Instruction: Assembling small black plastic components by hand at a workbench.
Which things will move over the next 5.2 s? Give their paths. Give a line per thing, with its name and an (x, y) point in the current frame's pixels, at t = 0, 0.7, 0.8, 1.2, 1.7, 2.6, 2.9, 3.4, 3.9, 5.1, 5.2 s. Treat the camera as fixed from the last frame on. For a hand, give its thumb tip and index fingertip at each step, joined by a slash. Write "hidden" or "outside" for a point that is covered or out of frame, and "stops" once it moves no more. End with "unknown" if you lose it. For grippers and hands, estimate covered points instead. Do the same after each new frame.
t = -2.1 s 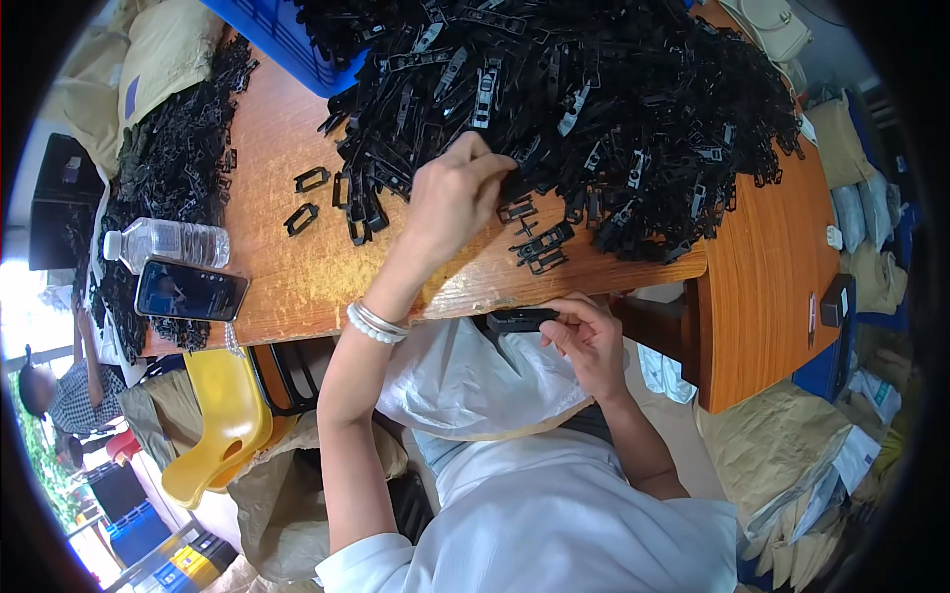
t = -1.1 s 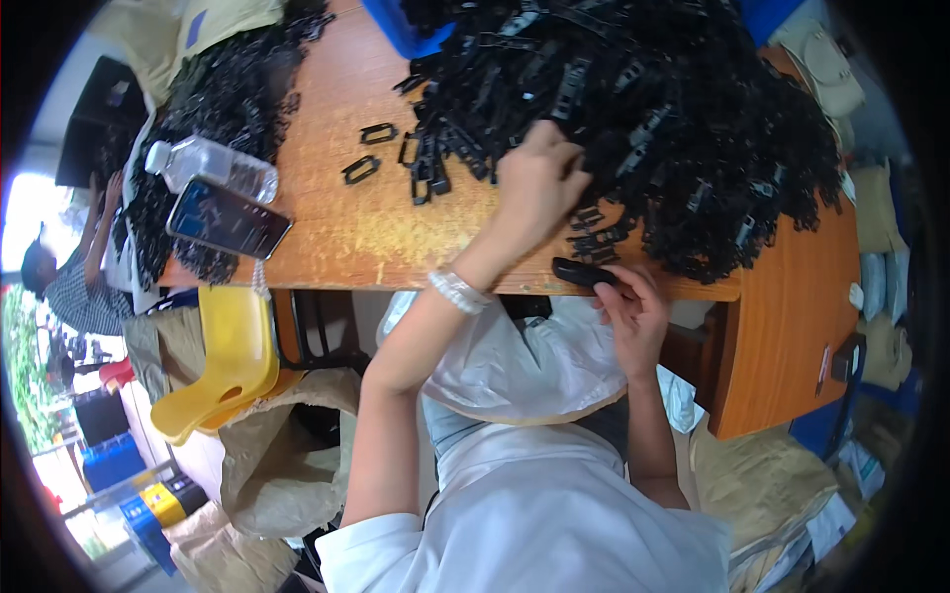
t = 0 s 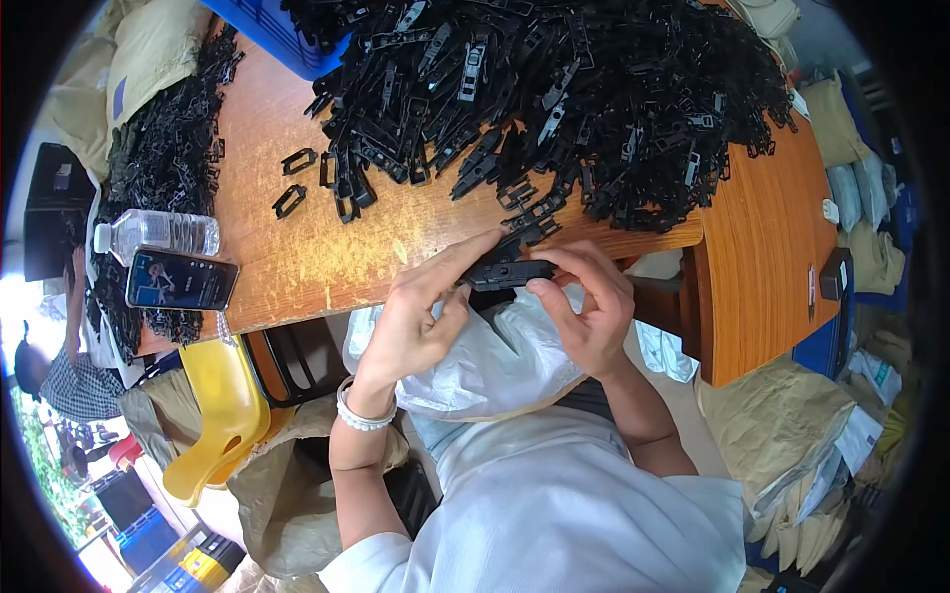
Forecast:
black plastic latch assembly: (512, 273) (514, 294) (511, 296) (501, 305) (491, 322) hidden hidden hidden hidden hidden hidden
long black plastic base plate: (494, 255) (500, 262) (496, 276) (498, 299) (491, 322) hidden hidden hidden hidden hidden hidden
black rectangular plastic frame: (289, 200) (289, 200) (289, 200) (289, 200) (289, 200) (488, 306) (498, 324) (505, 326) (613, 252) (523, 268) (552, 249)
small black plastic clip: (542, 231) (542, 231) (542, 231) (542, 231) (542, 231) (512, 317) (506, 327) (511, 327) (613, 252) hidden hidden
black plastic lever cover: (534, 215) (534, 215) (534, 215) (534, 215) (534, 215) (534, 215) (534, 215) (534, 215) (543, 213) (523, 268) (552, 249)
left hand: (451, 298)/(487, 235) (484, 284)/(493, 268) (499, 305)/(498, 270) (508, 325)/(498, 280) (341, 229)/(341, 221) (477, 316)/(497, 285) (485, 322)/(515, 296) (495, 323)/(516, 290) (534, 233)/(531, 221) (512, 254)/(506, 253) (436, 151)/(437, 150)
right hand: (536, 283)/(537, 252) (537, 305)/(537, 277) (532, 310)/(534, 279) (522, 312)/(520, 268) (518, 324)/(509, 304) (549, 308)/(524, 309) (536, 324)/(515, 317) (533, 327)/(522, 317) (617, 273)/(616, 254) (554, 275)/(546, 251) (571, 262)/(561, 245)

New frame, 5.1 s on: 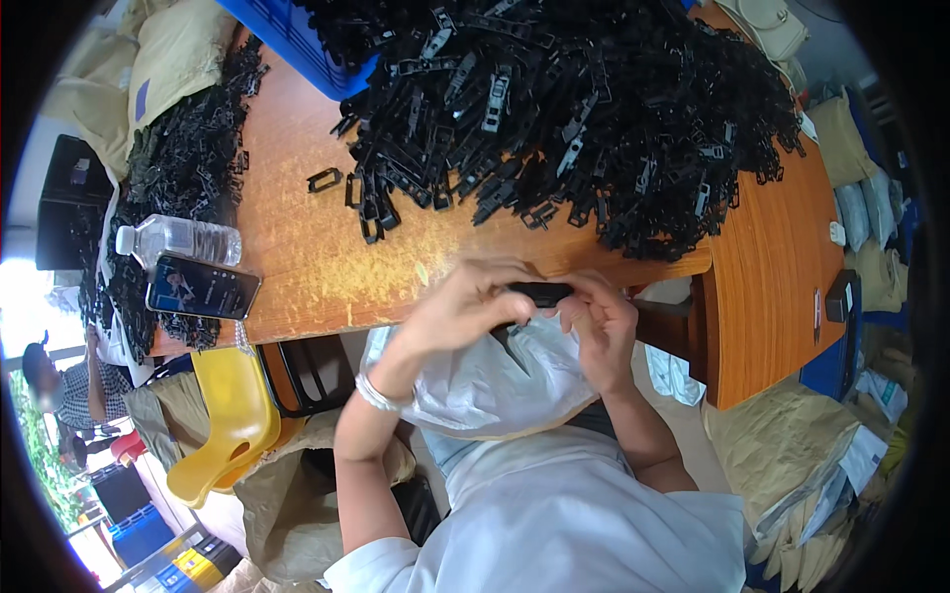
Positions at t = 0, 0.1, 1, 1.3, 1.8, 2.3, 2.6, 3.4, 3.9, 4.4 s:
black rectangular plastic frame: (540, 294) (567, 275) (548, 285) (511, 312) (509, 322) (512, 334) (506, 327) hidden hidden hidden
black plastic lever cover: (540, 294) (567, 276) (549, 288) (514, 313) (510, 323) (514, 334) (508, 327) hidden hidden hidden
long black plastic base plate: hidden hidden (451, 146) (518, 276) (515, 294) (508, 308) (509, 317) hidden hidden hidden
black rectangular plastic frame: (353, 190) (353, 190) (353, 190) (353, 190) (353, 190) (353, 190) (353, 190) (351, 196) (366, 225) (456, 264)
left hand: (530, 280)/(524, 278) (461, 178)/(461, 176) (417, 158)/(422, 140) (496, 291)/(515, 273) (518, 341)/(507, 290) (516, 348)/(502, 302) (515, 353)/(503, 314) (351, 184)/(341, 190) (362, 231)/(351, 213) (461, 272)/(454, 242)
right hand: (568, 300)/(562, 277) (585, 289)/(576, 272) (573, 293)/(561, 276) (541, 310)/(530, 291) (531, 336)/(538, 299) (533, 339)/(531, 285) (531, 337)/(531, 298) (555, 240)/(557, 229) (537, 245)/(550, 237) (554, 295)/(557, 277)

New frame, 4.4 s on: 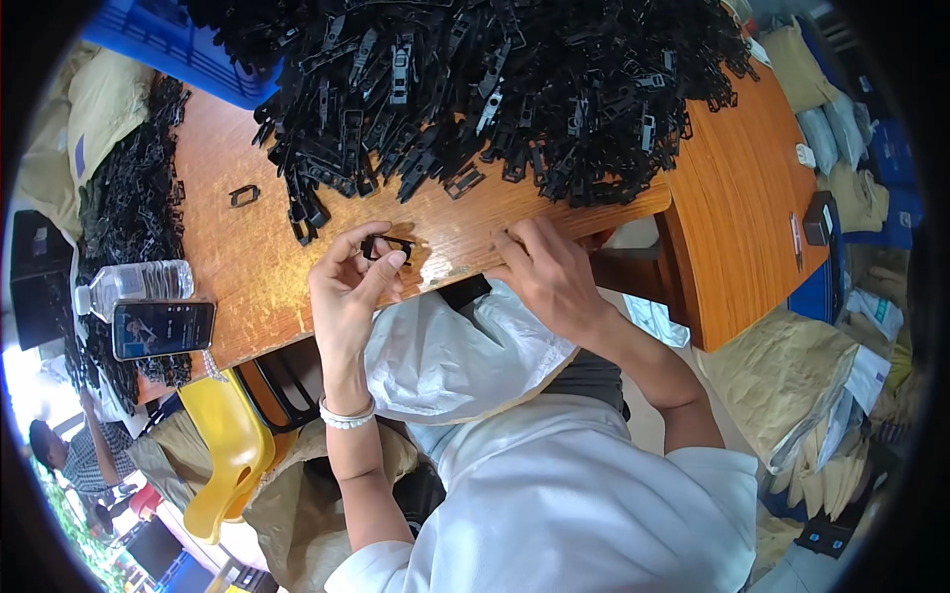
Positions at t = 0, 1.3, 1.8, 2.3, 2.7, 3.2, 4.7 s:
black rectangular plastic frame: (386, 249) (419, 266) (428, 265) (465, 258) (525, 213) (465, 226) (460, 257)
small black plastic clip: (463, 181) (480, 209) (433, 264) (464, 258) (525, 213) (464, 226) hidden
black plastic lever cover: hidden hidden hidden hidden (439, 136) (453, 214) (471, 262)
left hand: (399, 256)/(387, 226) (431, 280)/(417, 246) (439, 283)/(422, 245) (446, 257)/(448, 232) (446, 155)/(434, 149) (415, 221)/(432, 231) (308, 32)/(306, 30)
right hand: (505, 259)/(504, 241) (477, 226)/(485, 218) (469, 265)/(467, 251) (492, 278)/(490, 258) (554, 222)/(542, 217) (497, 230)/(495, 222) (499, 264)/(489, 243)

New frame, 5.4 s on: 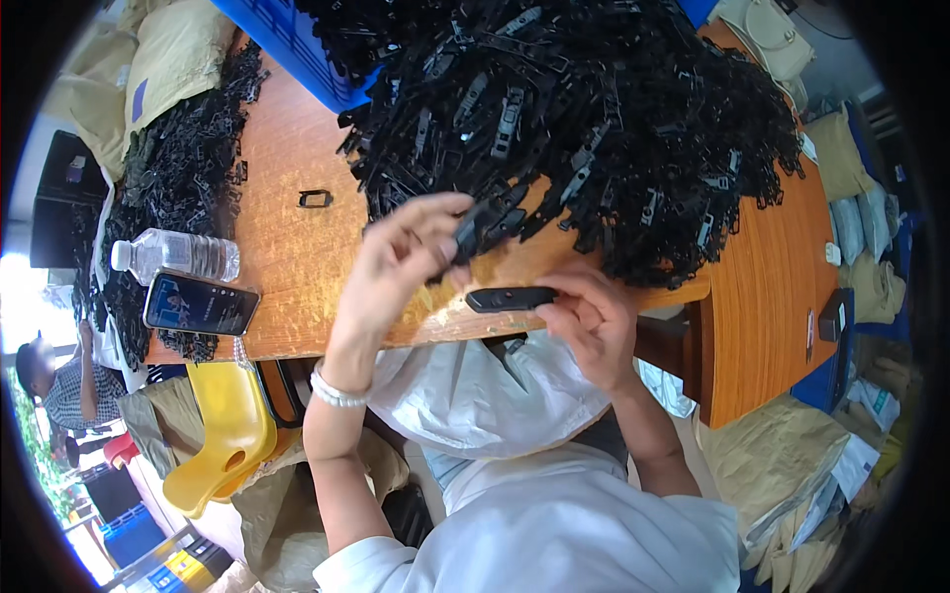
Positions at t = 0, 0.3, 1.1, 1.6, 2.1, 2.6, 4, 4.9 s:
black rectangular plastic frame: (511, 298) (499, 313) (503, 336) (491, 353) hidden hidden hidden hidden
black plastic lever cover: (511, 298) (499, 313) (503, 336) (491, 353) hidden hidden hidden hidden
long black plastic base plate: (472, 233) (475, 297) (499, 327) (490, 346) hidden hidden hidden hidden
black rectangular plastic frame: (315, 199) (315, 199) (315, 199) (315, 199) (311, 201) (426, 280) (496, 334) (514, 312)
small black plastic clip: hidden hidden hidden hidden hidden (563, 250) (498, 331) (518, 311)
left hand: (443, 238)/(455, 204) (474, 318)/(490, 281) (502, 358)/(494, 314) (472, 350)/(470, 312) (310, 210)/(308, 188) (432, 300)/(426, 253) (498, 347)/(495, 307) (488, 308)/(499, 289)
right hand: (546, 310)/(540, 281) (535, 327)/(526, 299) (531, 339)/(525, 301) (524, 361)/(519, 329) (542, 330)/(541, 318) (571, 270)/(578, 248) (520, 351)/(521, 328) (551, 307)/(544, 309)

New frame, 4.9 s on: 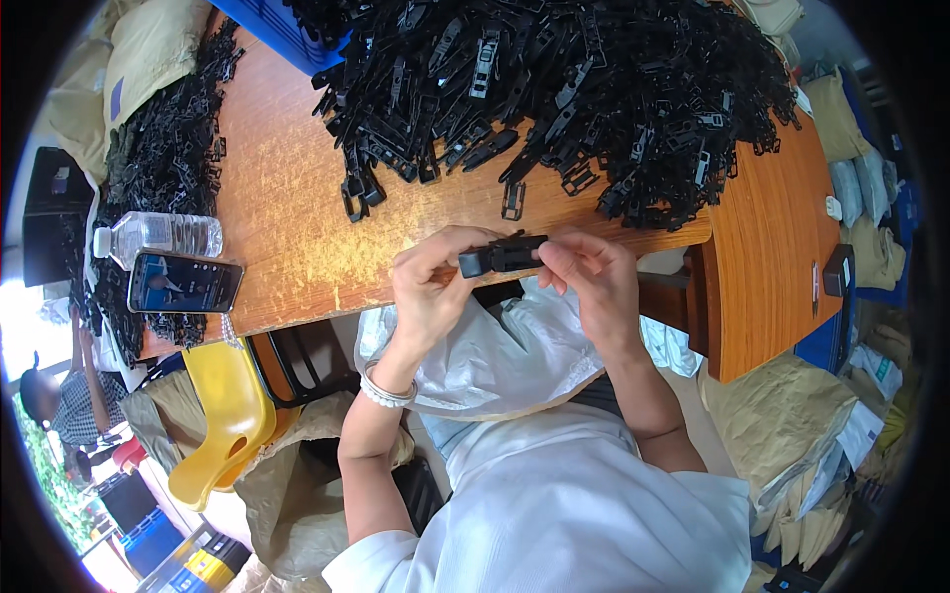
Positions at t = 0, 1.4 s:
black rectangular plastic frame: (505, 256) (506, 280)
black plastic lever cover: (490, 259) (513, 290)
left hand: (478, 256)/(487, 235) (396, 16)/(383, 13)
right hand: (544, 250)/(537, 254) (539, 291)/(532, 274)

